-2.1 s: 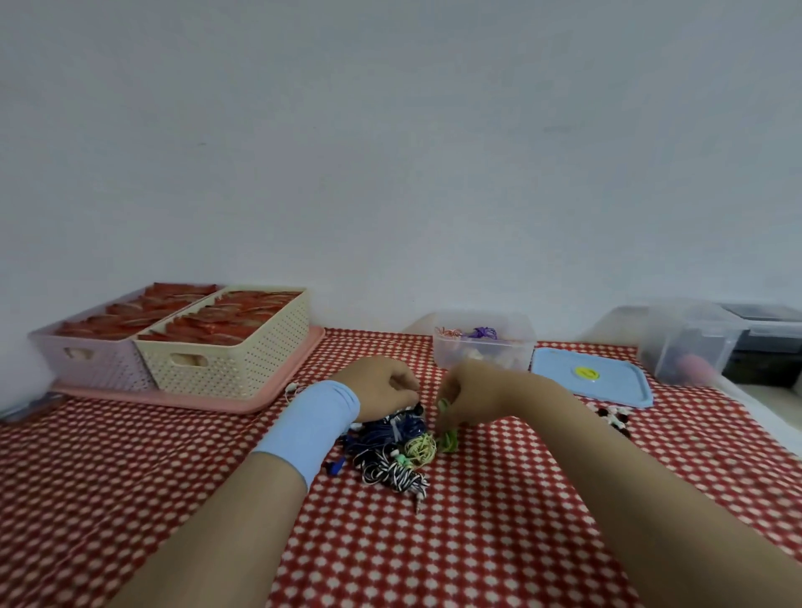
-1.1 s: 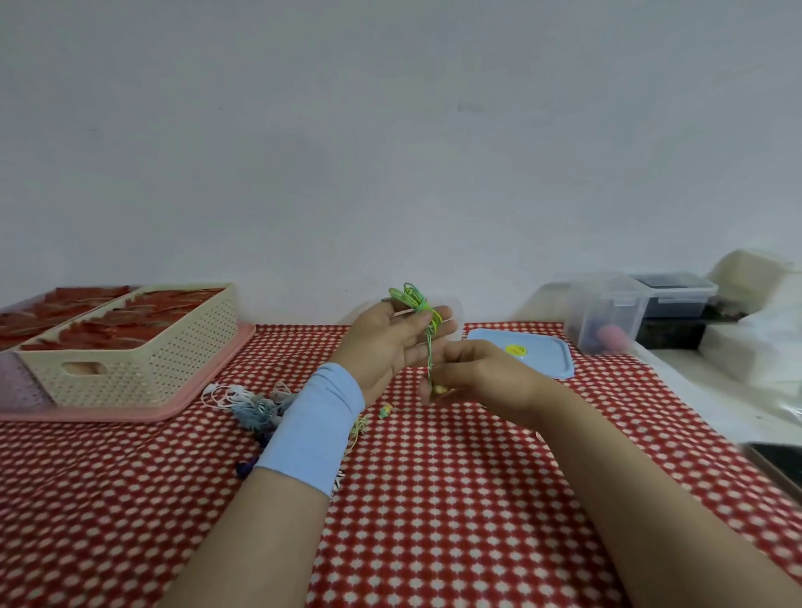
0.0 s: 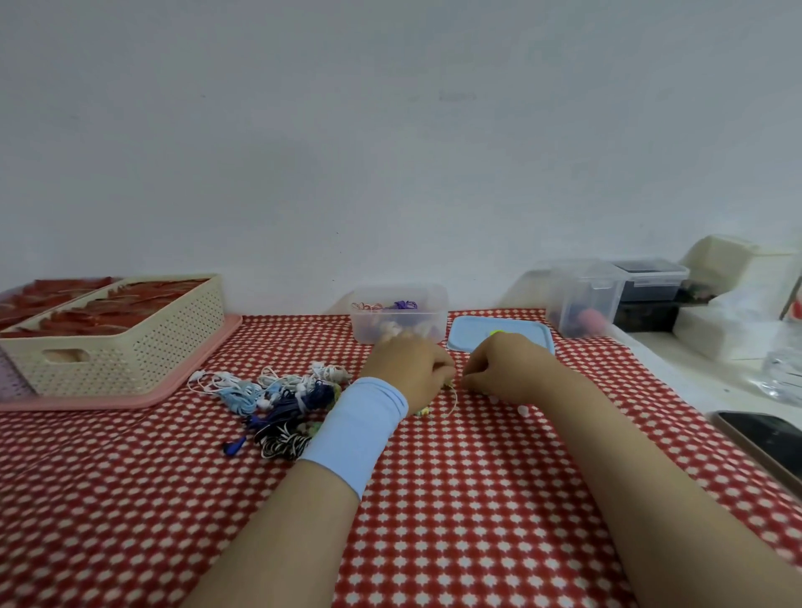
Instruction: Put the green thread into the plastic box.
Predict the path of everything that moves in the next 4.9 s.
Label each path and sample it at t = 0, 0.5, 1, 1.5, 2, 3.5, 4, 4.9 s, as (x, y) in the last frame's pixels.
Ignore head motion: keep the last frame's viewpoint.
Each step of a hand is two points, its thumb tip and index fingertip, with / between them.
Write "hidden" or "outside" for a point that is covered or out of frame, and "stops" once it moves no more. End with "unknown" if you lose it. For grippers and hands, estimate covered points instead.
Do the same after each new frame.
green corded earphones (green thread): (441, 399) (435, 406) (405, 406) (410, 387) (414, 395) (415, 400) stops
left hand: (451, 357)/(453, 366) (445, 379)/(449, 376) (435, 349)/(438, 340) (433, 345)/(440, 339) (433, 352)/(444, 348) (432, 357)/(438, 356) (430, 354)/(437, 353) (432, 360)/(438, 355)
right hand: (462, 377)/(465, 384) (465, 363)/(458, 361) (452, 347)/(450, 353) (447, 338)/(435, 345) (444, 345)/(431, 353) (441, 361)/(435, 348) (451, 346)/(434, 351) (448, 353)/(430, 356)

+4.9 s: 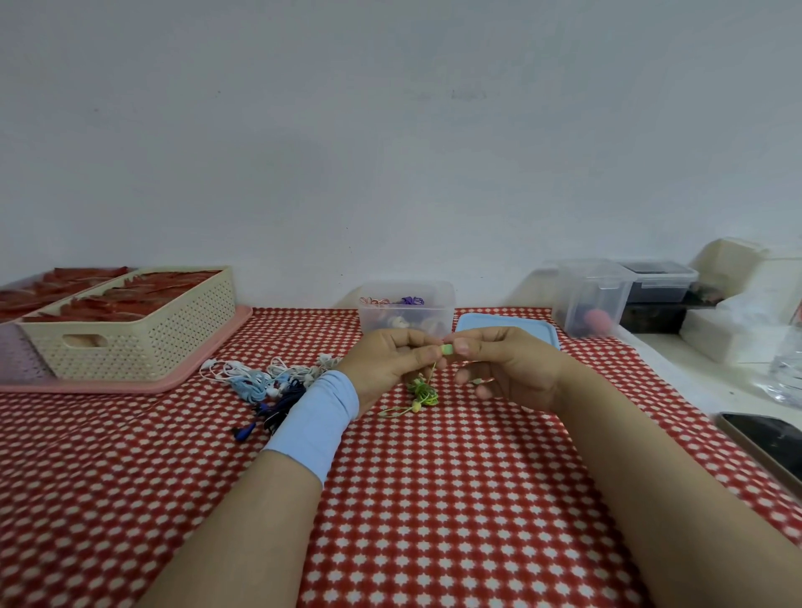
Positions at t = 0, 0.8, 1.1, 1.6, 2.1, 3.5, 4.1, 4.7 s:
green ear tip: (447, 350) (450, 352) (451, 351) (425, 352) hidden hidden hidden hidden
green ear tip: hidden hidden hidden hidden hidden (442, 339) (443, 350) (443, 357)
left hand: (437, 354)/(443, 349) (443, 353)/(445, 344) (443, 354)/(448, 347) (421, 349)/(419, 345) (388, 337)/(394, 341) (429, 337)/(440, 338) (433, 352)/(444, 353) (434, 355)/(443, 355)
right hand: (453, 347)/(436, 350) (455, 354)/(439, 349) (454, 355)/(438, 352) (472, 353)/(468, 354) (451, 358)/(447, 360) (447, 338)/(432, 337) (446, 350)/(431, 353) (444, 354)/(438, 358)

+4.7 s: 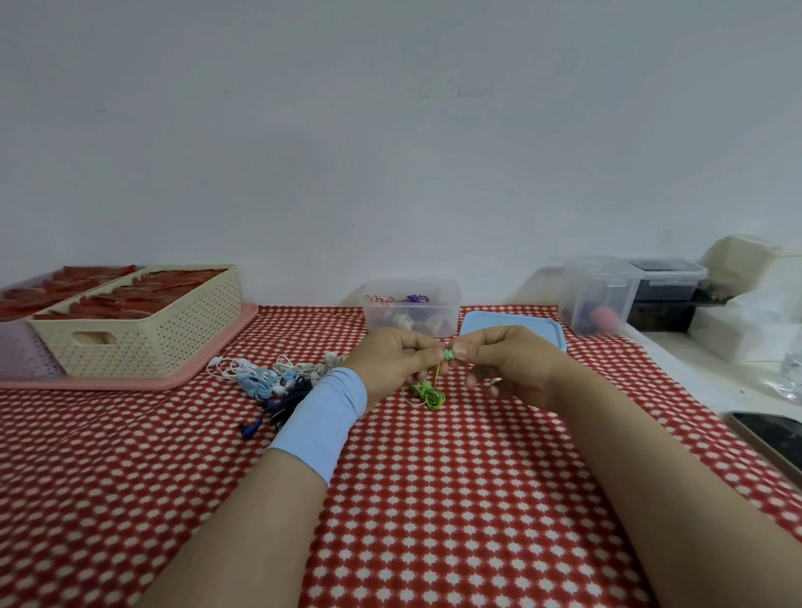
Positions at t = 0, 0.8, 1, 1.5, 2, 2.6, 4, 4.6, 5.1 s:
green ear tip: (449, 355) (449, 339) (448, 341) (450, 336) (451, 340) (452, 340) (450, 345) (442, 332) (440, 331)
left hand: (440, 352)/(448, 353) (438, 337)/(447, 342) (438, 339)/(447, 345) (438, 334)/(442, 330) (440, 342)/(441, 334) (437, 339)/(443, 337) (442, 348)/(451, 348) (433, 337)/(434, 333) (436, 335)/(436, 337)
right hand: (450, 351)/(444, 355) (456, 336)/(450, 335) (453, 342)/(446, 337) (453, 338)/(447, 342) (453, 350)/(447, 340) (449, 348)/(447, 337) (453, 344)/(438, 350) (454, 323)/(444, 325) (444, 336)/(438, 330)

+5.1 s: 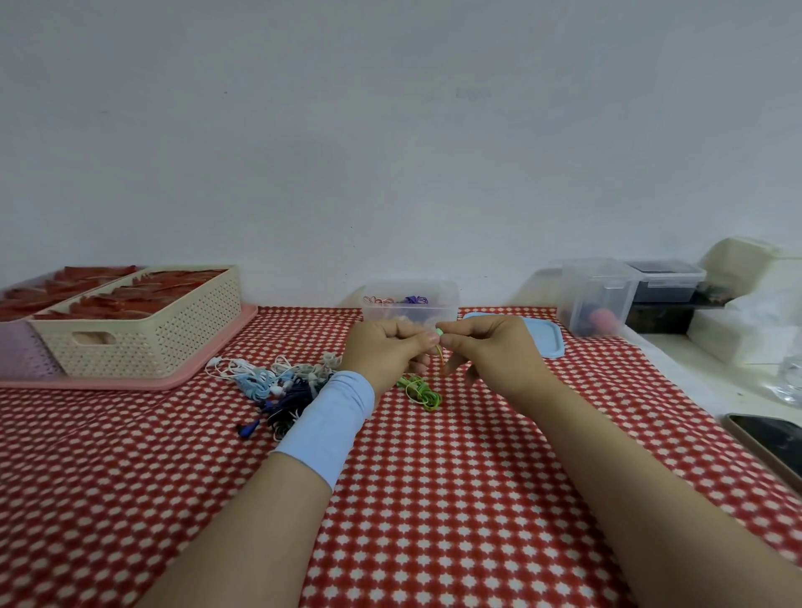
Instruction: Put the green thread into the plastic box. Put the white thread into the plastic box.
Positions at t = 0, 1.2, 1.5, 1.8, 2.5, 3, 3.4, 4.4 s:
green corded earphones (green thread): (420, 392) (426, 394) (421, 392) (406, 382) (420, 266) (416, 300) stops
white corded earphones (white thread): hidden hidden hidden hidden (343, 368) (343, 368) (343, 368) (372, 291)
green ear tip: (437, 332) (447, 338) (433, 327) (406, 324) (387, 258) hidden hidden hidden
left hand: (433, 337)/(433, 338) (437, 342)/(445, 339) (425, 335)/(427, 331) (402, 328)/(402, 312) (387, 266)/(387, 254) (396, 293)/(399, 287) (375, 283)/(382, 282) (362, 294)/(365, 287)
right hand: (442, 337)/(436, 331) (451, 339)/(435, 341) (444, 326)/(431, 332) (400, 394)/(427, 390) (432, 272)/(429, 273) (422, 292)/(421, 293) (420, 267)/(402, 273) (384, 291)/(375, 279)

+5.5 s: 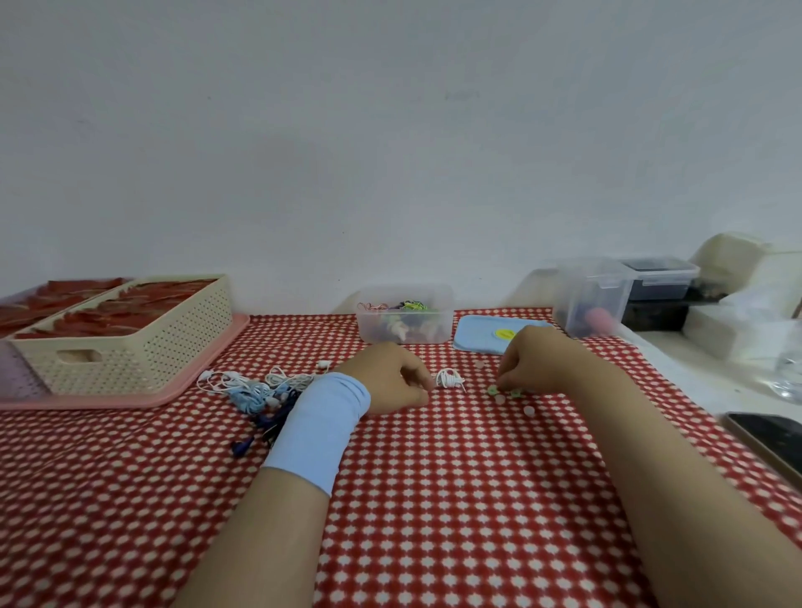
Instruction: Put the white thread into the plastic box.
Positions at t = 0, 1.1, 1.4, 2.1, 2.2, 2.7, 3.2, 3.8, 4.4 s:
white corded earphones (white thread): (449, 379) (437, 378) (442, 381) (440, 396) (442, 398) (443, 396) (441, 398) (451, 408) (447, 402)
white ear tip: hidden (449, 342) (448, 340) (447, 352) (448, 353) (448, 352) (446, 358) (457, 368) (453, 358)
left hand: (427, 391)/(436, 386) (430, 348)/(446, 338) (436, 352)/(446, 346) (437, 357)/(450, 353) (439, 358)/(450, 354) (438, 357)/(447, 354) (437, 360)/(441, 356) (449, 368)/(457, 366) (445, 361)/(451, 361)
right hand: (497, 381)/(497, 381) (455, 345)/(441, 343) (454, 343)/(441, 340) (450, 353)/(435, 353) (450, 354)/(435, 355) (454, 349)/(443, 352) (445, 361)/(440, 353) (459, 367)/(451, 369) (462, 355)/(462, 365)

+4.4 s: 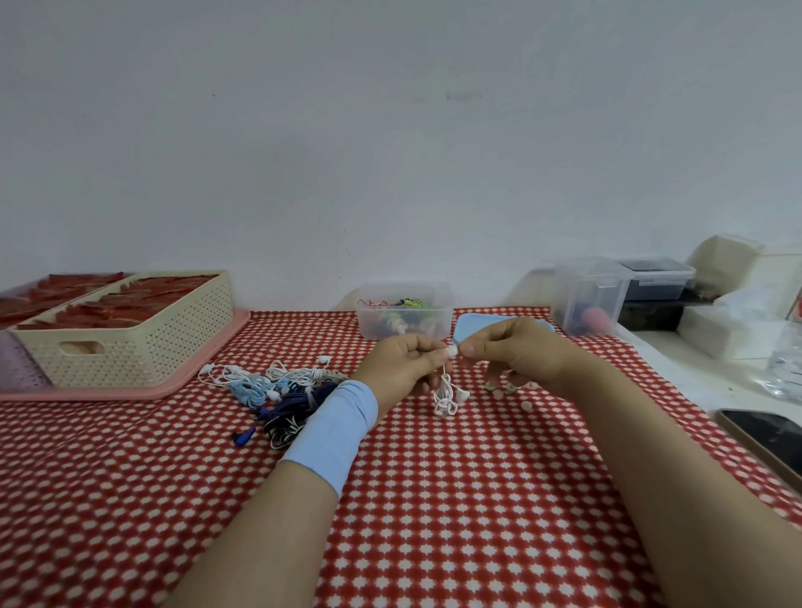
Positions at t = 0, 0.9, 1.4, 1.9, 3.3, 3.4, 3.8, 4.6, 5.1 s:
white corded earphones (white thread): (446, 395) (437, 397) (423, 395) (424, 393) (439, 384) (439, 384) (438, 386) (438, 392) (434, 386)
white ear tip: (452, 352) (439, 354) (414, 365) hidden hidden hidden hidden hidden hidden
white ear tip: hidden hidden hidden hidden (447, 344) (447, 344) (450, 348) (445, 361) (444, 351)
left hand: (444, 356)/(450, 356) (441, 364)/(442, 349) (414, 362)/(418, 355) (422, 372)/(428, 372) (437, 348)/(443, 340) (438, 349)/(443, 341) (440, 352)/(443, 347) (442, 363)/(447, 359) (439, 355)/(439, 347)
right hand: (461, 349)/(461, 359) (508, 370)/(510, 377) (503, 358)/(490, 359) (494, 347)/(481, 348) (453, 347)/(437, 340) (454, 348)/(437, 341) (456, 348)/(438, 346) (448, 358)/(439, 360) (446, 351)/(439, 346)

